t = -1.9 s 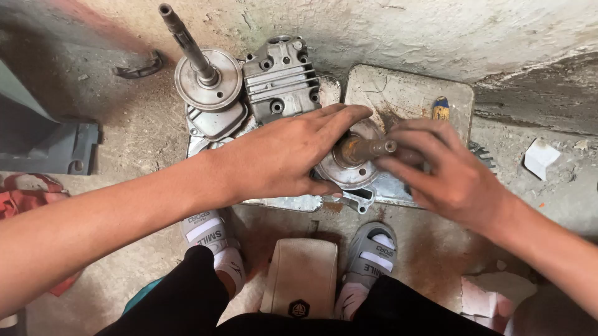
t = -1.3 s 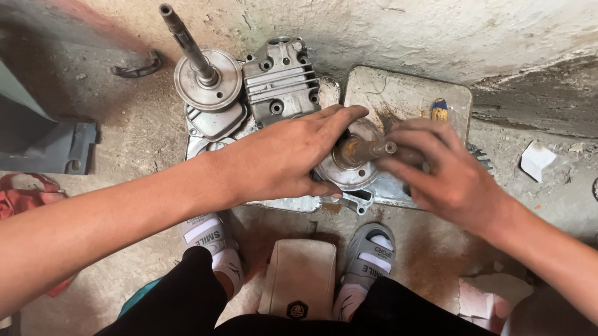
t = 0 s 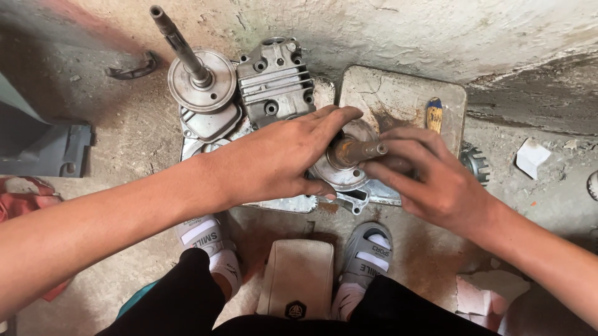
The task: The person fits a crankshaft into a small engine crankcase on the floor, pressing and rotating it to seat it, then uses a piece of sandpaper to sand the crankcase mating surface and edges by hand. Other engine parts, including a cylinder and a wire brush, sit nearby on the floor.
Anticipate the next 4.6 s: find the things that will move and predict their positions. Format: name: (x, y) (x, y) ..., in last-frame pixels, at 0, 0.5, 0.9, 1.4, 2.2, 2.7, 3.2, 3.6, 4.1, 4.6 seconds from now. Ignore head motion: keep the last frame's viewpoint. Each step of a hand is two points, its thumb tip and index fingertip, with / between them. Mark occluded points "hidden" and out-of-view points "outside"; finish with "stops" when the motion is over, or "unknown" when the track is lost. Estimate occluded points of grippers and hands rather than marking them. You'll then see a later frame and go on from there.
piece of reddish-brown sandpaper: (392, 165) (402, 153) (387, 171) (402, 150) (391, 164) (399, 156) (394, 162) (391, 164) (404, 155) (413, 148)
left hand: (333, 197)/(358, 107) (335, 196)/(358, 106) (333, 197)/(358, 105) (333, 195)/(358, 106) (332, 194)/(356, 103) (335, 193)/(356, 100) (336, 195)/(356, 99) (337, 197)/(355, 101) (342, 214)/(360, 97) (360, 206)/(366, 69)
right hand: (401, 177)/(369, 163) (394, 162)/(372, 157) (402, 190)/(363, 171) (404, 165)/(374, 152) (407, 184)/(369, 165) (395, 164)/(370, 158) (383, 167)/(364, 164) (381, 177)/(365, 165) (402, 164)/(396, 146) (423, 154)/(409, 137)

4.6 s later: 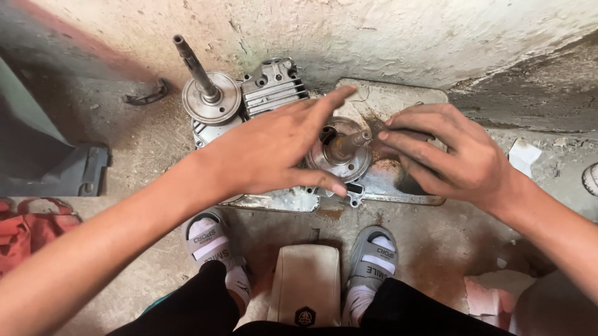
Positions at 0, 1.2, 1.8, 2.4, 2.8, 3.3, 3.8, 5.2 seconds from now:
crankshaft half with rusty shaft: (341, 149) (341, 149) (340, 143) (339, 151) (343, 154) (343, 154) (337, 170) (333, 170)
piece of reddish-brown sandpaper: (391, 146) (389, 129) (395, 130) (387, 139) (389, 143) (374, 125) (372, 119) (379, 139)
left hand: (347, 196)/(345, 81) (286, 125)/(262, 77) (332, 125)/(321, 72) (335, 148)/(332, 103) (352, 181)/(344, 108) (354, 177)/(326, 93) (350, 193)/(311, 109) (343, 197)/(319, 110)
right hand: (400, 151)/(385, 135) (407, 134)/(388, 112) (415, 154)/(389, 119) (400, 161)/(376, 125) (400, 165)/(379, 129) (379, 141)/(374, 113) (375, 140)/(372, 113) (361, 167)/(367, 142)

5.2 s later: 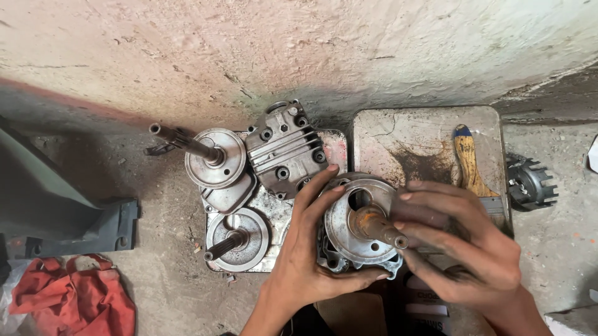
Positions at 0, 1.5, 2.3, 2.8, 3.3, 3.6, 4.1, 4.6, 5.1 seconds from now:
piece of reddish-brown sandpaper: (418, 211) (419, 222) (412, 260) (421, 261) (419, 262) (409, 274) (415, 263) (418, 224) (416, 227)
left hand: (379, 277)/(340, 186) (380, 275)/(355, 192) stops
right hand: (399, 243)/(402, 220) (404, 258)/(403, 230) (427, 283)/(416, 249) (426, 284)/(418, 243) (433, 275)/(408, 239) (429, 283)/(399, 252) (429, 275)/(403, 242) (433, 255)/(413, 226) (420, 255)/(412, 232)

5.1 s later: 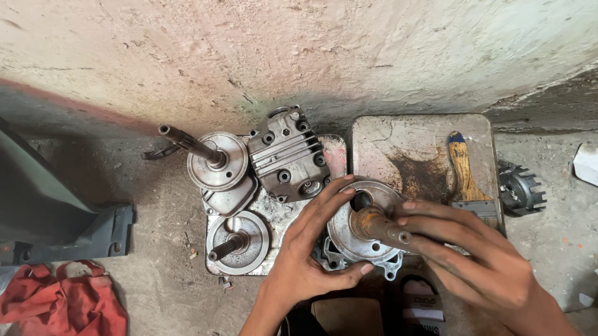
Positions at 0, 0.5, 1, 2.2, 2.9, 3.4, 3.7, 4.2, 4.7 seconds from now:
piece of reddish-brown sandpaper: (411, 224) (393, 245) (411, 214) (406, 224) (408, 222) (407, 219) (408, 219) (407, 211) (387, 244)
right hand: (415, 251)/(408, 229) (415, 270)/(394, 241) (430, 254)/(410, 227) (420, 264)/(401, 236) (416, 259)/(405, 235) (417, 253)/(414, 235) (413, 254)/(406, 235) (424, 249)/(409, 222) (410, 272)/(392, 244)

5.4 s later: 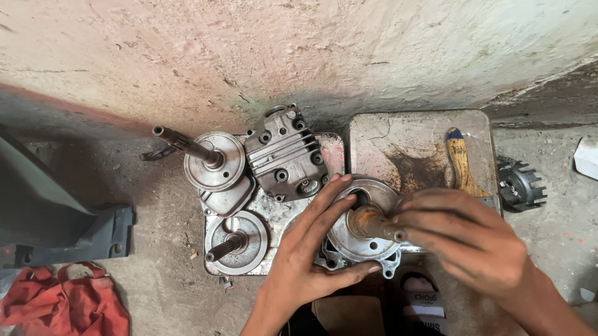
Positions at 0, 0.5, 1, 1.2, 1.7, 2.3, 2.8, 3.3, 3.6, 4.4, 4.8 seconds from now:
piece of reddish-brown sandpaper: (404, 211) (384, 243) (404, 224) (403, 214) (386, 244) (385, 244) (406, 208) (418, 210) (409, 227) (409, 219) (408, 215)
left hand: (375, 270)/(353, 197) (375, 272)/(354, 197) (376, 273)/(354, 196) (375, 272)/(354, 197) (374, 272)/(354, 197) (374, 272)/(355, 197) (382, 273)/(354, 192) (383, 268)/(338, 183) (376, 273)/(352, 184) (380, 271)/(355, 179) (376, 268)/(362, 193)
right hand: (420, 247)/(409, 224) (410, 273)/(392, 245) (413, 263)/(394, 233) (422, 246)/(407, 221) (410, 271)/(393, 243) (411, 273)/(393, 245) (428, 241)/(412, 218) (450, 239)/(429, 213) (414, 260)/(399, 239) (417, 257)/(404, 230) (423, 256)/(410, 228)

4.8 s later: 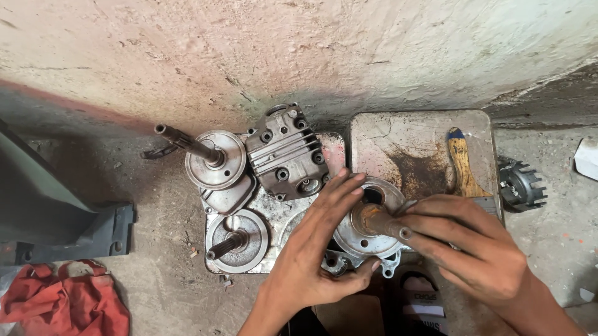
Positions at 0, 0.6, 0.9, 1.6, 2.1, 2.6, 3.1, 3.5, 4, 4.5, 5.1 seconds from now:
piece of reddish-brown sandpaper: (407, 213) (383, 245) (406, 259) (406, 247) (399, 248) (384, 249) (407, 215) (386, 244) (408, 205) (385, 244) (385, 244)
right hand: (422, 254)/(410, 226) (405, 278)/(387, 250) (403, 271)/(392, 239) (414, 266)/(408, 234) (420, 258)/(407, 231) (410, 270)/(394, 242) (426, 258)/(407, 226) (415, 266)/(391, 237) (427, 243)/(414, 217) (419, 266)/(386, 234) (412, 265)/(390, 235)

